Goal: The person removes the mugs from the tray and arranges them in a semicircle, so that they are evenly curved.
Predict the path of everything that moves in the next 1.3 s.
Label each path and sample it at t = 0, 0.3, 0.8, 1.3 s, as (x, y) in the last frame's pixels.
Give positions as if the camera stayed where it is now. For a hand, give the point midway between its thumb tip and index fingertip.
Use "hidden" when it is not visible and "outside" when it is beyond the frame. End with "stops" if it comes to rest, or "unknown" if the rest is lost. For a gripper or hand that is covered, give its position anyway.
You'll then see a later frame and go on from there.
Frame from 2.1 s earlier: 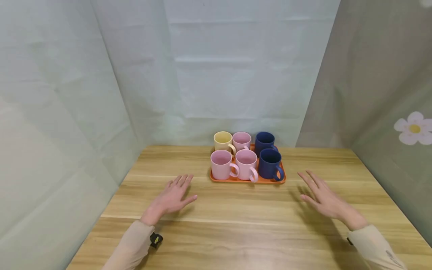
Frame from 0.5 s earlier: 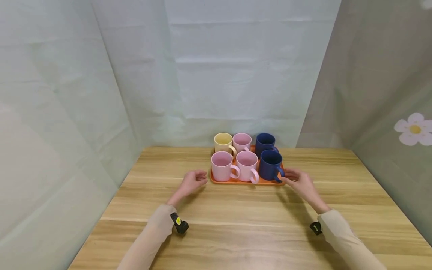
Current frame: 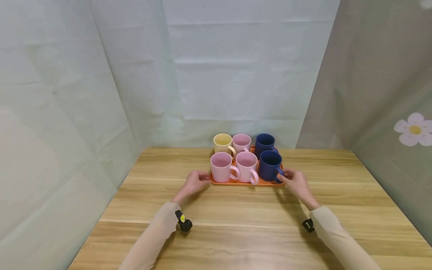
right hand: (272, 174) (273, 174) (278, 174) (283, 175)

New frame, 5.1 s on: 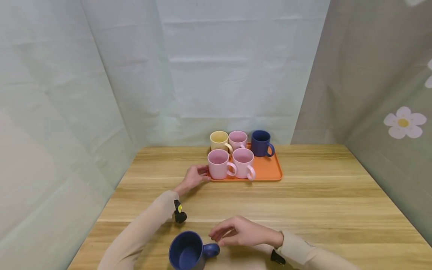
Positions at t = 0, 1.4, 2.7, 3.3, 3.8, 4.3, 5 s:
pink mug: (242, 163) (243, 163) (250, 165) (241, 174) (223, 191) (211, 207) (206, 214)
right hand: (207, 242) (244, 173) (254, 177) (248, 186) (234, 200) (223, 211) (217, 221)

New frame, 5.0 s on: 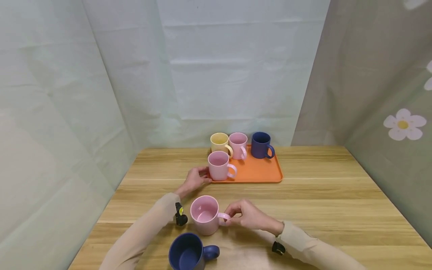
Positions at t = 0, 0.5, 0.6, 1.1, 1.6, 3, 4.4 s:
pink mug: (219, 166) (219, 166) (219, 166) (219, 166) (219, 166) (224, 169) (228, 193)
right hand: (217, 222) (220, 207) (222, 202) (229, 172) (224, 170) (230, 175) (236, 202)

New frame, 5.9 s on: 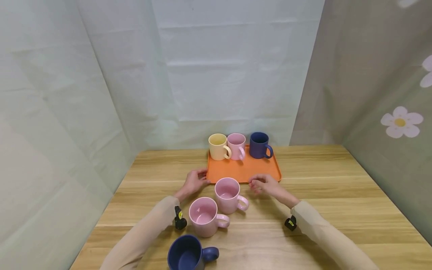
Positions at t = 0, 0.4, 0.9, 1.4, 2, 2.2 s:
right hand: (243, 183) (253, 164) (263, 150) stops

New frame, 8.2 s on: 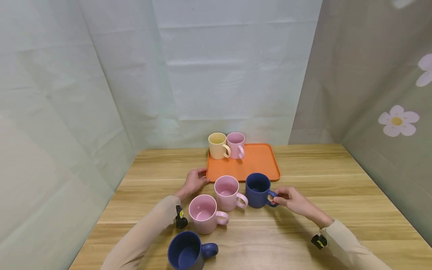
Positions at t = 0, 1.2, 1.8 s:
right hand: (266, 200) (268, 187) (254, 163)

